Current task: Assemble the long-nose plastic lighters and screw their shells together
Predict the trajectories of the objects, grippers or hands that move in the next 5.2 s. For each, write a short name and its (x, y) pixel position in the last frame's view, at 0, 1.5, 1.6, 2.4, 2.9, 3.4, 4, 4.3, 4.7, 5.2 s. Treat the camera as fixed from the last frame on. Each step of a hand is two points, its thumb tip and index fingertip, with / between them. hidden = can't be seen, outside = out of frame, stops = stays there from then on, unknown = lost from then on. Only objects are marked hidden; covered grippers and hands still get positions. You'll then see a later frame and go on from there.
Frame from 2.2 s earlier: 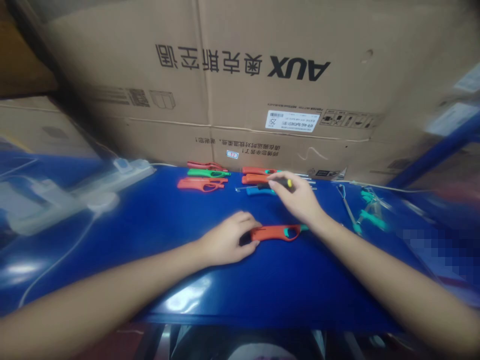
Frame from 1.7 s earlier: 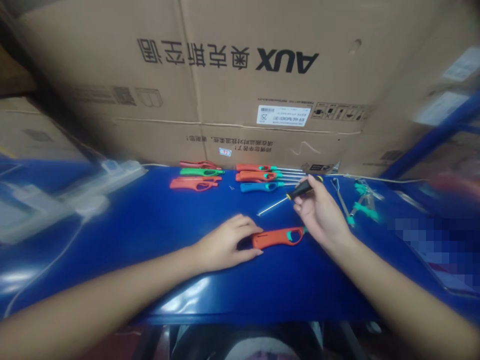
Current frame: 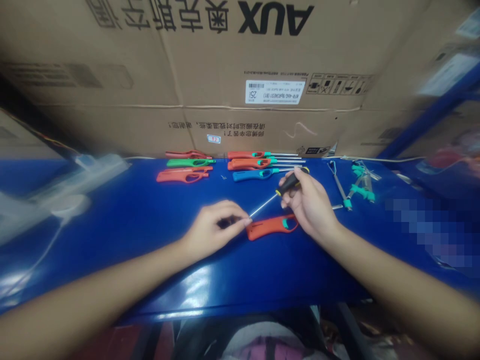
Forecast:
black and yellow screwdriver: (280, 192) (287, 189) (286, 188) (271, 196) (270, 197) (265, 201) (257, 196) (247, 204) (266, 203) (259, 196)
orange long-nose lighter: (279, 224) (279, 224) (279, 224) (276, 225) (275, 226) (273, 225) (274, 229) (266, 227) (274, 225) (274, 223)
left hand: (249, 222)/(250, 224) (248, 220)/(247, 222) (248, 221)/(248, 223) (257, 234)/(257, 232) (257, 239)/(258, 231) (254, 237)/(257, 230) (254, 240)/(262, 224) (254, 244)/(257, 227) (252, 243)/(261, 226) (255, 245)/(265, 226)
right hand: (293, 164)/(289, 177) (290, 185)/(299, 156) (285, 193)/(298, 150) (266, 213)/(276, 172) (265, 215)/(274, 174) (262, 218)/(266, 180) (258, 205)/(250, 170) (241, 215)/(231, 189) (259, 210)/(247, 185) (268, 186)/(247, 173)

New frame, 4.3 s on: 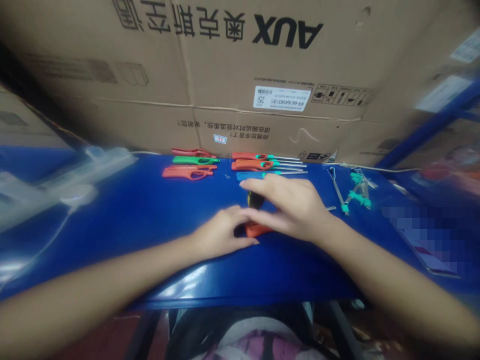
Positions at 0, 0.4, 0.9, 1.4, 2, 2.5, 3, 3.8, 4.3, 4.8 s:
black and yellow screwdriver: (254, 201) (272, 201) (266, 194) (270, 199) (264, 198) (275, 199) (265, 210) (264, 200) (266, 199) (269, 201)
right hand: (248, 211)/(240, 186) (265, 207)/(255, 184) (275, 186)/(256, 173) (261, 206)/(252, 184) (267, 197)/(251, 176) (264, 205)/(256, 184) (271, 216)/(253, 193) (274, 199)/(252, 180) (267, 200)/(254, 188) (261, 208)/(255, 188)

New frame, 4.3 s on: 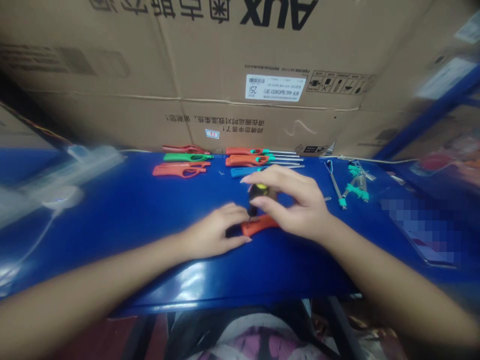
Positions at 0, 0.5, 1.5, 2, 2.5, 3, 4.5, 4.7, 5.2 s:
black and yellow screwdriver: (257, 196) (260, 199) (253, 200) (261, 200) (261, 201) (260, 198) (256, 199) (264, 195) (304, 164)
left hand: (250, 240)/(257, 224) (250, 240)/(257, 225) (250, 240)/(259, 221) (250, 239)/(254, 226) (250, 239)/(256, 224) (251, 239)/(255, 225) (252, 238)/(255, 225) (252, 238)/(255, 224) (241, 236)/(256, 213)
right hand: (258, 198)/(244, 185) (252, 206)/(246, 185) (261, 196)/(239, 180) (254, 204)/(243, 190) (253, 206)/(241, 190) (254, 202)/(242, 185) (258, 201)/(237, 181) (251, 204)/(246, 183) (281, 163)/(294, 157)

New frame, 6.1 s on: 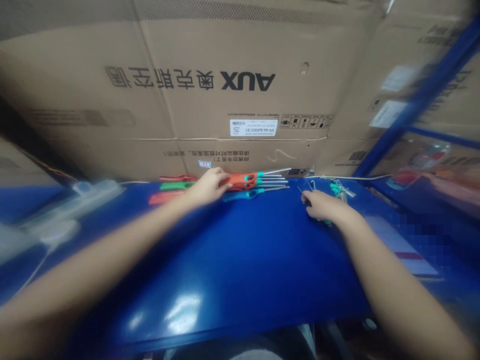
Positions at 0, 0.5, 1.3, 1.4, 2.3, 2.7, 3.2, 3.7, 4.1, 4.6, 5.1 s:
orange slotted shell half: (163, 199) (163, 199) (163, 199) (163, 199) (184, 199) (187, 209) (216, 233) (246, 231) (239, 230) stops
orange hollow shell half: (167, 194) (167, 194) (167, 194) (167, 194) (189, 195) (190, 204) (219, 228) (246, 225) (239, 225) (236, 223) (236, 223)
left hand: (231, 184)/(231, 184) (229, 176)/(230, 175) (230, 183)/(233, 179) (224, 189)/(227, 184) (189, 203)/(184, 198) (190, 216)/(185, 210) (227, 246)/(228, 225) (222, 242)/(233, 229) (220, 243)/(235, 226) (221, 240)/(232, 223) (221, 237)/(230, 220)
right hand: (310, 209)/(303, 204) (305, 208)/(302, 204) (285, 209)/(283, 204) (281, 210)/(279, 206) (266, 220)/(262, 220) (265, 221)/(263, 221) (242, 252)/(228, 239) (265, 239)/(271, 234) (256, 239)/(261, 235) (255, 223)/(253, 222) (255, 223)/(254, 223)

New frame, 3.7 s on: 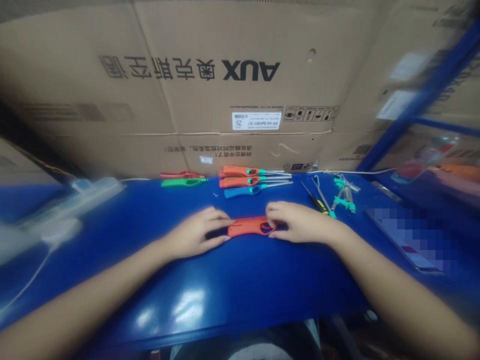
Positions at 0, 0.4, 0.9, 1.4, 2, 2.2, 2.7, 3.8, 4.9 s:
orange slotted shell half: (251, 227) (245, 226) (242, 223) (243, 223) (250, 237) (248, 247) (247, 243) (244, 237) (243, 236)
orange hollow shell half: (251, 221) (244, 221) (240, 219) (241, 219) (241, 222) (241, 222) (240, 223) (242, 220) (236, 219)
left hand: (227, 238)/(237, 225) (225, 239)/(240, 222) (226, 236)/(237, 219) (225, 233)/(234, 216) (225, 234)/(235, 218) (225, 234)/(235, 218) (225, 236)/(236, 222) (228, 247)/(239, 232) (227, 244)/(235, 236)
right hand: (271, 235)/(276, 230) (261, 234)/(266, 231) (260, 218)/(258, 218) (260, 219)/(258, 219) (266, 221)/(267, 224) (264, 234)/(267, 235) (263, 232)/(259, 229) (260, 227)/(259, 224) (323, 192)/(327, 192)

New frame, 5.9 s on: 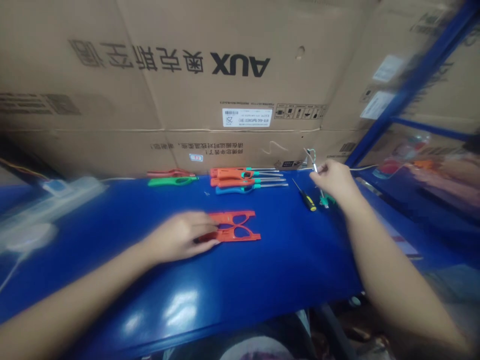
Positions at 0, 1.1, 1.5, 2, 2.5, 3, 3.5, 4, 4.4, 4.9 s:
metal nozzle tube with wires and teal collar: (317, 173) (244, 221) (238, 228) (238, 232) (238, 236) (238, 240) (238, 239) (240, 236) (244, 241) (251, 226)
left hand: (215, 241)/(222, 234) (225, 231)/(229, 218) (227, 233)/(232, 225) (230, 238)/(234, 233) (231, 244)/(233, 239) (236, 249)/(232, 246) (237, 244)/(233, 246) (229, 236)/(241, 243) (233, 247)/(246, 247) (224, 227)/(230, 239)
right hand: (314, 175)/(315, 175) (252, 226)/(248, 223) (248, 235)/(238, 231) (251, 236)/(241, 231) (253, 237)/(241, 233) (254, 240)/(244, 236) (249, 240)/(241, 235) (245, 238)/(249, 238) (241, 250)/(249, 241) (253, 230)/(267, 231)

